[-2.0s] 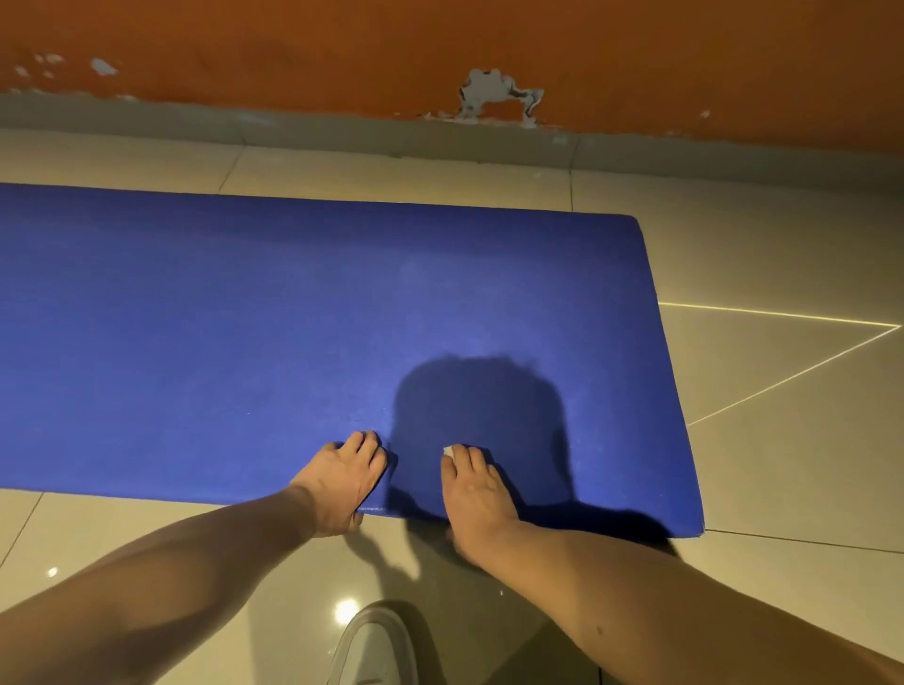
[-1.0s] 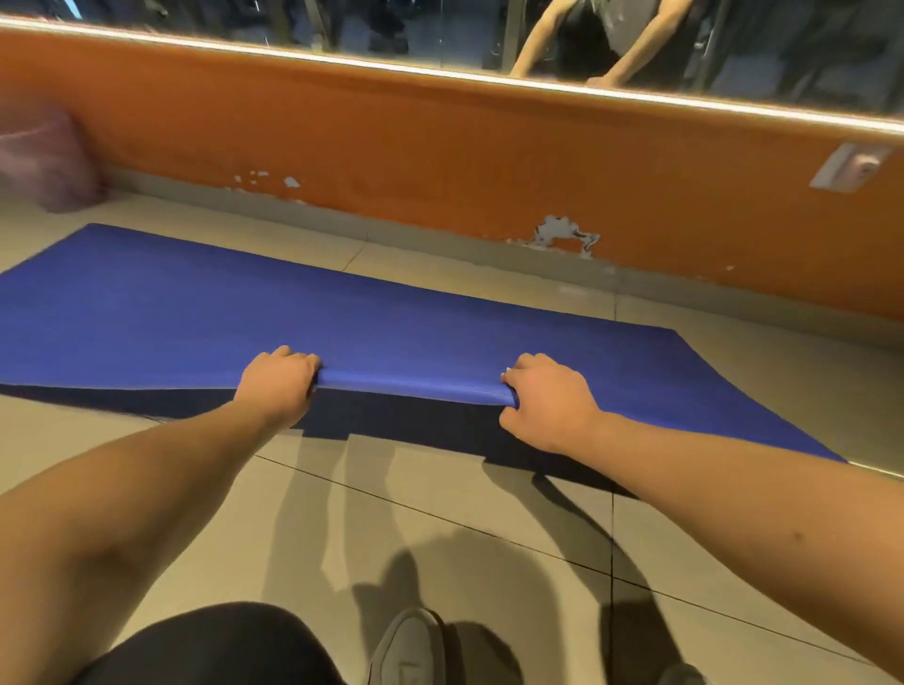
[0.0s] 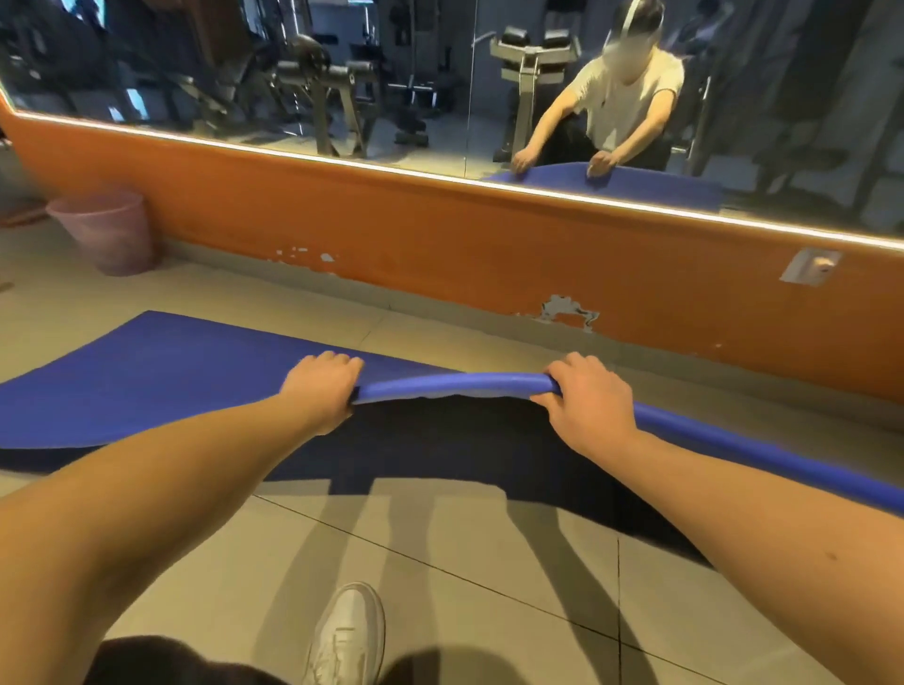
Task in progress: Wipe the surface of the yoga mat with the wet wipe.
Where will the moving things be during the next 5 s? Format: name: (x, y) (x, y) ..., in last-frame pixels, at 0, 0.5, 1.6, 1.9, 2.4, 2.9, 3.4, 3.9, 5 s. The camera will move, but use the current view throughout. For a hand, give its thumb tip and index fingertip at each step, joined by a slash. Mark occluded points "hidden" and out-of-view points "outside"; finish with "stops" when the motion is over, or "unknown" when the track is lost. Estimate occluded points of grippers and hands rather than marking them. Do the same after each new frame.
blue yoga mat: (374, 381) (377, 315) (376, 324) (404, 341) (429, 338) (443, 354) (439, 372) (593, 489) (593, 489)
white wet wipe: hidden hidden hidden hidden hidden hidden (500, 385) (482, 413) (558, 461)
left hand: (352, 402)/(353, 374) (335, 310)/(337, 307) (352, 176)/(364, 188) (389, 212)/(387, 211) (425, 253)/(409, 239) (441, 284)/(431, 266) (442, 338)/(436, 320) (436, 436)/(432, 420) (550, 448)/(549, 445)
right hand: (535, 385)/(546, 382) (548, 345)/(560, 335) (539, 202)/(543, 226) (541, 232)/(544, 244) (543, 262)/(547, 269) (545, 307)/(539, 300) (502, 390)/(504, 396) (480, 398)/(486, 408) (569, 458)/(565, 453)

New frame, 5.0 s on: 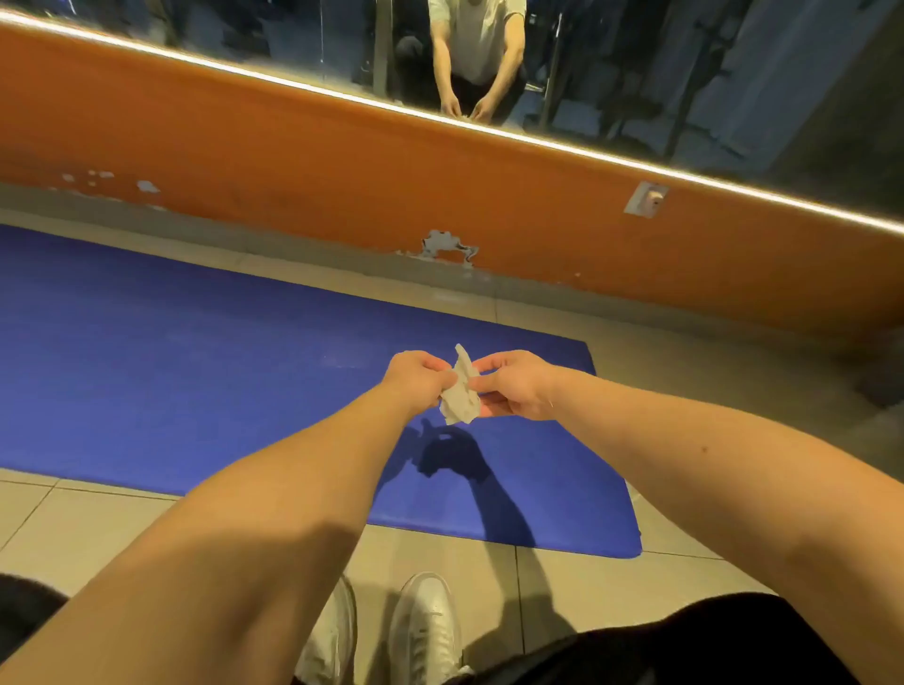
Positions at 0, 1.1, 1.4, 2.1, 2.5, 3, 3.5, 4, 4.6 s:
white wet wipe: (459, 391) (613, 510) (604, 530) (584, 520) (603, 514) (607, 500) (602, 501) (576, 501) (576, 496)
left hand: (450, 380)/(448, 377) (545, 511)/(536, 494) (538, 532)/(521, 489) (538, 538)/(523, 495) (539, 538)/(525, 490) (521, 520)/(518, 492) (519, 519)/(520, 494) (527, 520)/(516, 494) (537, 518)/(520, 481)
right hand: (469, 386)/(464, 383) (618, 501)/(624, 515) (609, 538)/(602, 525) (568, 540)/(574, 511) (579, 528)/(597, 506) (587, 516)/(604, 493) (591, 527)/(602, 498) (560, 530)/(569, 495) (557, 524)/(571, 491)

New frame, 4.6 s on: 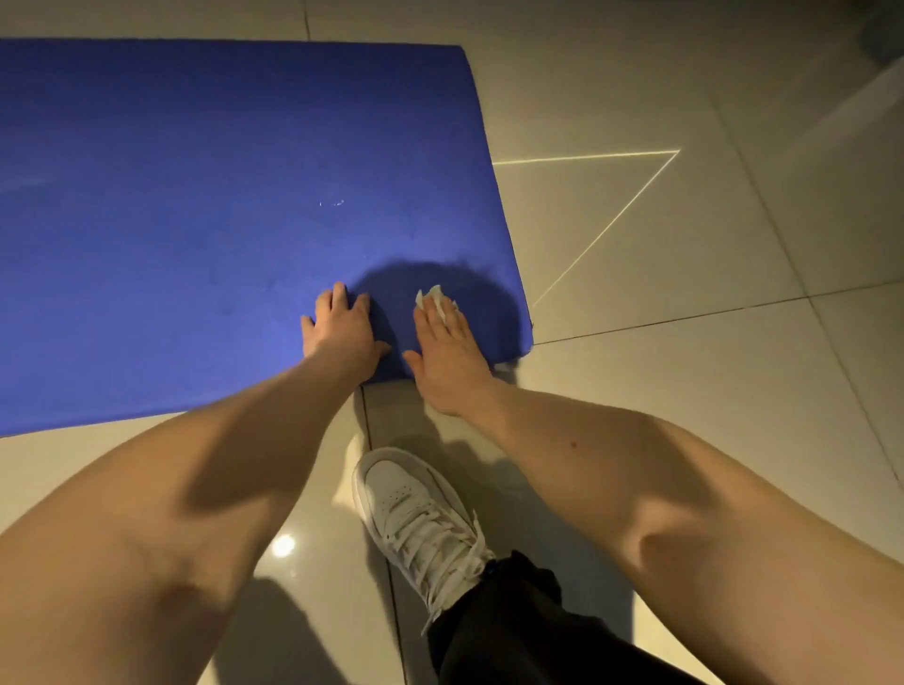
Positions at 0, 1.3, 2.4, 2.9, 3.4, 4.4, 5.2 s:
white wet wipe: (435, 301) (440, 324) (422, 207) (507, 236) (483, 293) (491, 314) (476, 314)
left hand: (386, 343)/(360, 298) (394, 337)/(380, 299) (425, 235)/(424, 233) (410, 302)/(404, 305) (424, 354)/(388, 317) (424, 354)/(381, 309) (429, 337)/(396, 306)
right hand: (411, 346)/(428, 296) (451, 337)/(443, 310) (428, 209)/(423, 195) (532, 230)/(508, 213) (498, 292)/(481, 279) (513, 371)/(489, 327) (494, 307)/(462, 291)

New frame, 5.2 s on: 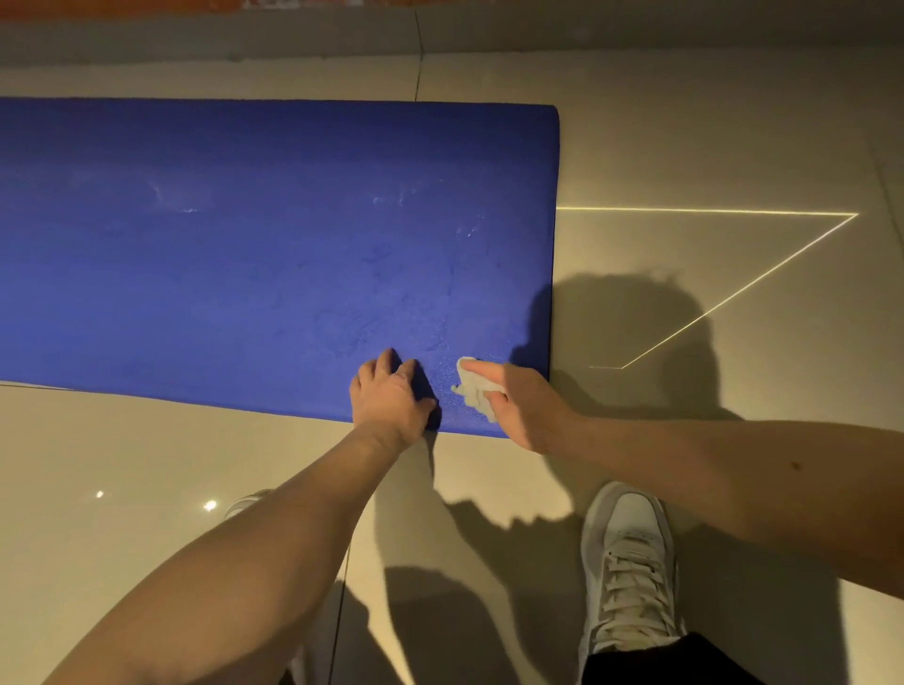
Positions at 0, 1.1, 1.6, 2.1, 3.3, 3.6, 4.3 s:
white wet wipe: (476, 387) (466, 386) (453, 377) (434, 406) (481, 312) (426, 354) (443, 289)
left hand: (432, 397)/(412, 359) (407, 410)/(377, 356) (408, 410)/(380, 353) (399, 406)/(380, 353) (394, 389)/(374, 340) stops
right hand: (495, 385)/(470, 361) (470, 440)/(466, 393) (465, 435)/(456, 387) (466, 451)/(440, 408) (475, 370)/(486, 324) (442, 399)/(429, 349) (452, 334)/(449, 288)

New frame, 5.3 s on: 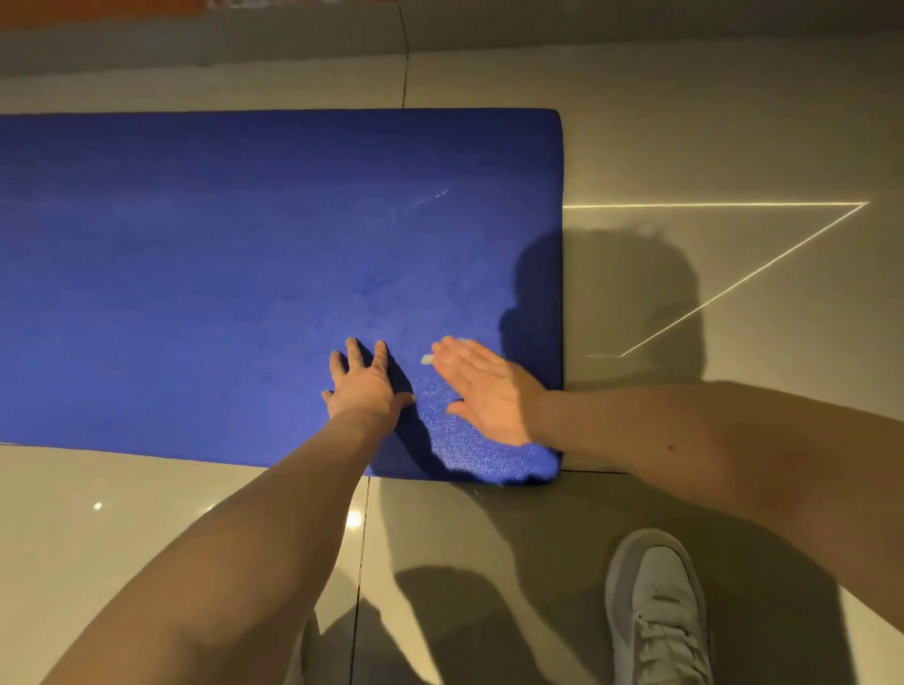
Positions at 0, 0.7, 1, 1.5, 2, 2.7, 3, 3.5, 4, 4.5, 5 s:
white wet wipe: (429, 359) (448, 324) (521, 286) (520, 261) (462, 268) (485, 234) (465, 237) (528, 209) (441, 284) (459, 348) (441, 343)
left hand: (411, 393)/(377, 341) (412, 393)/(378, 341) (412, 393)/(379, 340) (411, 394)/(379, 339) (414, 385)/(378, 344) (411, 352)/(378, 306) (410, 352)/(378, 307) (410, 352)/(377, 305) (407, 334)/(391, 311) (458, 345)/(445, 345) (435, 345)/(438, 363)
right hand: (450, 406)/(439, 354) (450, 372)/(456, 318) (496, 325)/(532, 286) (499, 303)/(527, 258) (458, 310)/(470, 262) (475, 277)/(494, 230) (443, 275)/(473, 235) (497, 244)/(534, 206) (458, 295)/(442, 260) (449, 355)/(456, 345) (436, 312)/(432, 312)

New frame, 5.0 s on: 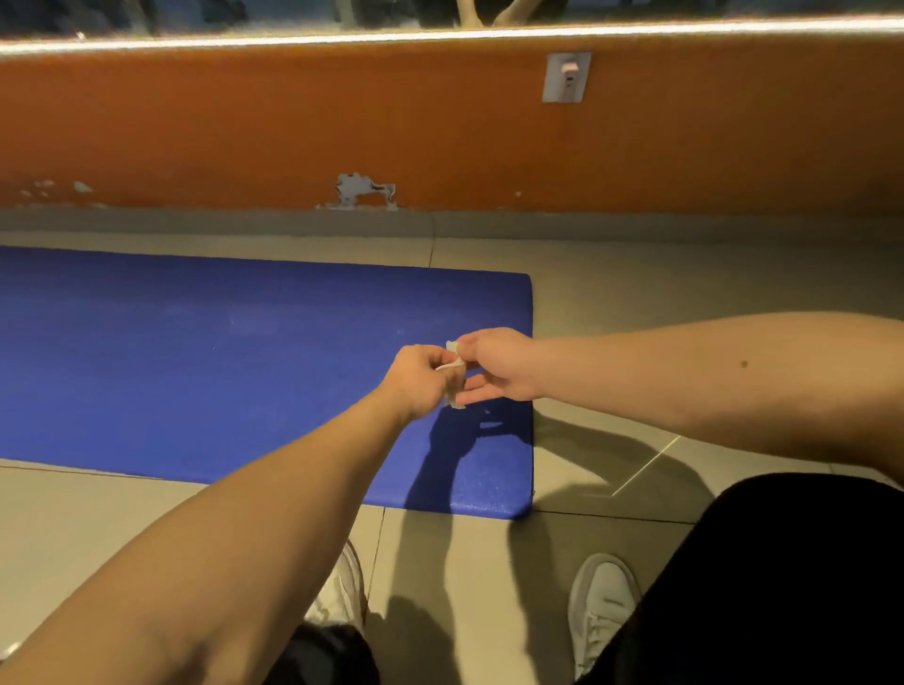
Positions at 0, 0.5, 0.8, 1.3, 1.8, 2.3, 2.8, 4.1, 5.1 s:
white wet wipe: (455, 371) (470, 362) (507, 356) (497, 331) (495, 336) (512, 302) (476, 316) (503, 279) (467, 283)
left hand: (452, 370)/(453, 383) (447, 362)/(440, 357) (445, 385)/(441, 385) (435, 383)/(417, 369) (435, 383)/(409, 347) (436, 380)/(411, 341) (437, 381)/(410, 341) (437, 362)/(408, 332) (436, 361)/(408, 330)
right hand: (454, 353)/(451, 357) (474, 345)/(477, 345) (508, 343)/(507, 345) (496, 342)/(494, 336) (473, 363)/(482, 338) (497, 326)/(507, 303) (469, 343)/(467, 318) (497, 303)/(507, 282) (452, 299)/(459, 285)

